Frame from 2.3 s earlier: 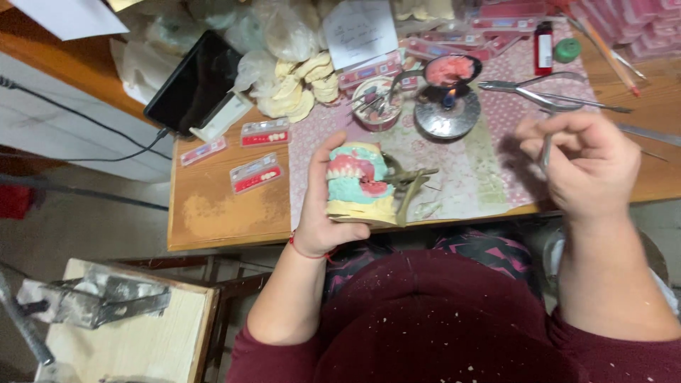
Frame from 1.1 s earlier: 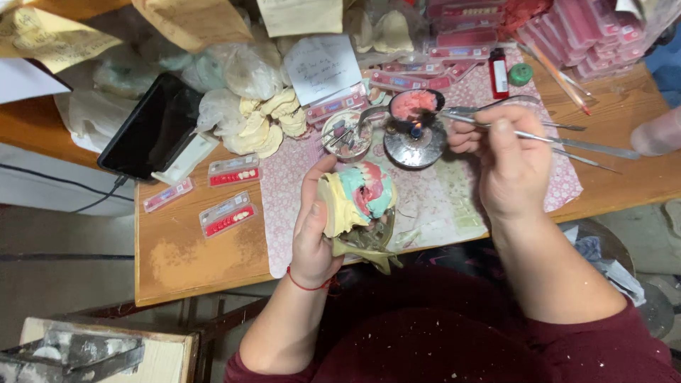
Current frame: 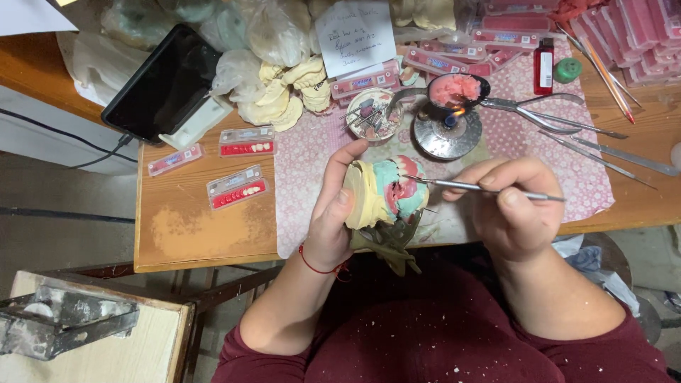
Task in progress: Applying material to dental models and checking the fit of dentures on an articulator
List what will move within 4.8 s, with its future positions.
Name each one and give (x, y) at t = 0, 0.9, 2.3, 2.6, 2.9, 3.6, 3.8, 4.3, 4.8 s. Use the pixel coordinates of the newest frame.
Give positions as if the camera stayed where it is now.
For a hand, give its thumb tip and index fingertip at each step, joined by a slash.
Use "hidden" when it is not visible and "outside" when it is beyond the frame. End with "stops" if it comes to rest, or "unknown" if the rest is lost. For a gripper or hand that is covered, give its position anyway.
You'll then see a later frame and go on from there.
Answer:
metal wax carving tool: (481, 188) (545, 115) (488, 200) (493, 200) (495, 199) (488, 193) (491, 192) (527, 154) (547, 128)
right hand: (504, 197)/(489, 186) (560, 104)/(532, 103) (506, 212)/(479, 200) (511, 210)/(486, 200) (514, 208)/(490, 200) (512, 203)/(479, 191) (515, 200)/(482, 188) (552, 158)/(520, 147) (555, 122)/(546, 119)

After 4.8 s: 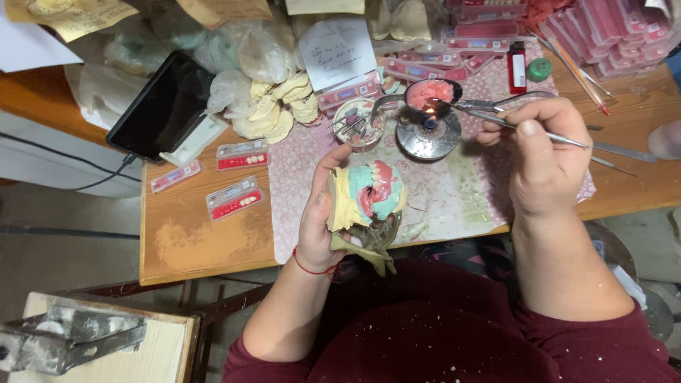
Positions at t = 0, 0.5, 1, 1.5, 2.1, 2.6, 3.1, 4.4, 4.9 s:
articulator with dental models: (367, 202) (359, 195) (357, 201) (350, 205) (348, 209) (345, 206) (337, 201) (340, 157) (340, 157)
metal wax carving tool: (518, 127) (505, 156) (504, 167) (541, 140) (530, 150) (415, 216) (396, 201) (497, 153) (503, 153)
left hand: (326, 196)/(347, 150) (329, 223)/(328, 149) (356, 248)/(308, 161) (376, 241)/(313, 179) (371, 240)/(329, 185) (317, 205)/(336, 173) (326, 178)/(321, 157) (215, 163)/(179, 138) (203, 225)/(193, 195)
right hand: (523, 120)/(517, 118) (492, 155)/(499, 154) (490, 161)/(491, 154) (538, 140)/(526, 130) (528, 150)/(511, 141) (369, 249)/(409, 224) (354, 249)/(395, 223) (494, 155)/(489, 145) (485, 192)/(482, 195)

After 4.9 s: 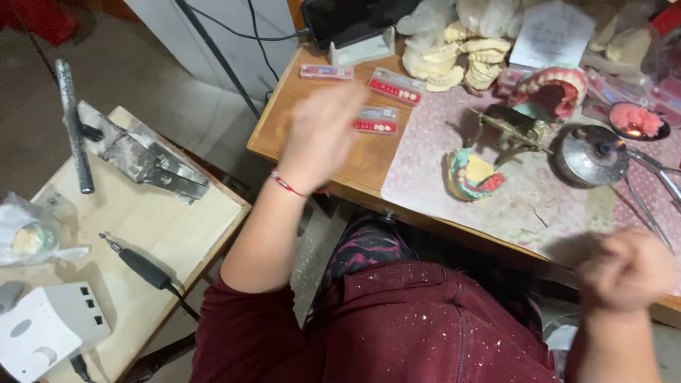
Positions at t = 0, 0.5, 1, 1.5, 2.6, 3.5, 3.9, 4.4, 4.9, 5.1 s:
red card of denture teeth: (395, 87) (395, 87) (386, 102) (392, 104) (395, 105) (376, 104) (376, 104) (376, 104) hidden hidden
red card of denture teeth: (375, 120) (306, 102) (312, 107) stops
black rotary grinder handpiece: (142, 266) (142, 266) (142, 266) (142, 266) (142, 266) (142, 266) (142, 266) (142, 266) (114, 259) (129, 268)
left hand: (348, 125)/(366, 92) (371, 133)/(371, 88) (364, 116)/(378, 99) (383, 103)/(384, 108) (385, 99)/(382, 106) (438, 280)/(443, 272) (311, 332)/(298, 335) (86, 329)/(93, 325) (101, 328)/(105, 322) (85, 336)/(91, 339)
right hand: (616, 240)/(600, 243) (388, 216)/(386, 208) (356, 171)/(396, 150) (361, 172)/(394, 152) (366, 172)/(394, 150) (432, 250)/(425, 258) (342, 271)/(336, 266) (172, 317)/(197, 291) (120, 282)/(121, 260) (118, 295)/(116, 289)

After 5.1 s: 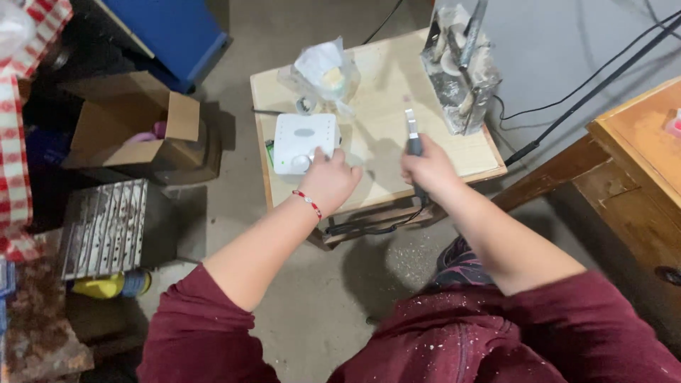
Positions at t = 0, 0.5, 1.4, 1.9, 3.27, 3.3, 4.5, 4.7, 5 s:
small denture tooth: hidden (386, 220) (395, 233) (400, 232) (403, 234) stops
black rotary grinder handpiece: (415, 149) (413, 215) (416, 231) (420, 232) stops
left hand: (350, 174)/(347, 178) (391, 221)/(384, 216) (398, 230)/(393, 228) (402, 233)/(396, 230) (403, 231)/(399, 229) (403, 231)/(400, 228) (402, 231)/(398, 230) (403, 236)/(402, 231) (402, 235)/(404, 232)
right hand: (404, 162)/(405, 157) (402, 226)/(400, 220) (393, 239)/(417, 237) (399, 242)/(421, 238) (399, 241)/(420, 242) (398, 241)/(420, 243) (403, 241)/(424, 238) stops

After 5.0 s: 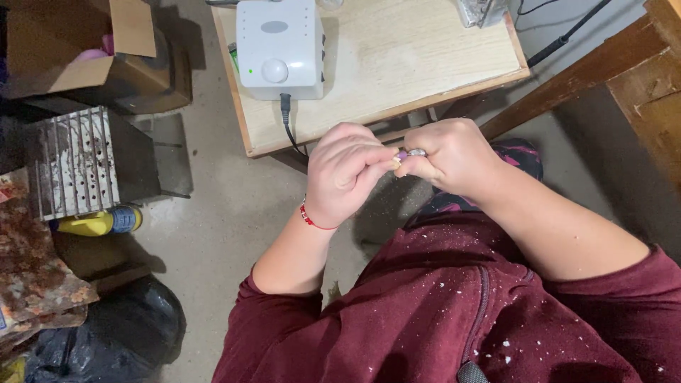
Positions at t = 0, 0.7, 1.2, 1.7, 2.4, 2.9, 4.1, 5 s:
right hand: (396, 165)/(422, 161) (396, 160)/(423, 161) (392, 162)/(421, 166) (395, 158)/(422, 164) (394, 156)/(421, 164) (393, 152)/(425, 165) (401, 163)/(421, 159) (400, 163)/(426, 167)

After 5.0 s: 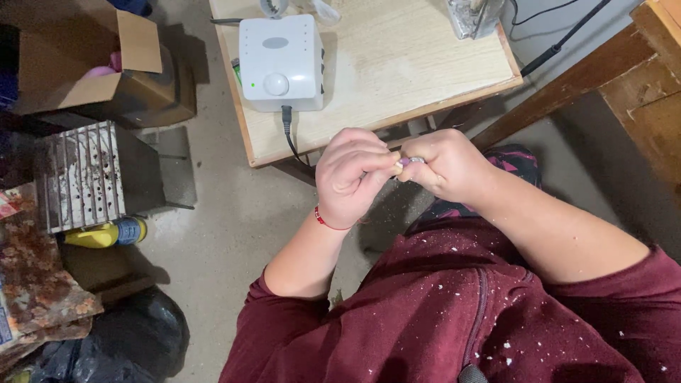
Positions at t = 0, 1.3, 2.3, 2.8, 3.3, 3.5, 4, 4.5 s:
black rotary grinder handpiece: (418, 161) (430, 135) (373, 70) (407, 93) (407, 93) (407, 93) (407, 93) hidden
left hand: (397, 165)/(398, 159) (402, 163)/(403, 157) (337, 104)/(339, 106) (655, 204)/(638, 191) outside outside outside outside
right hand: (397, 171)/(423, 174) (407, 159)/(406, 159) (370, 60)/(374, 40) (527, 143)/(521, 136) outside outside outside outside

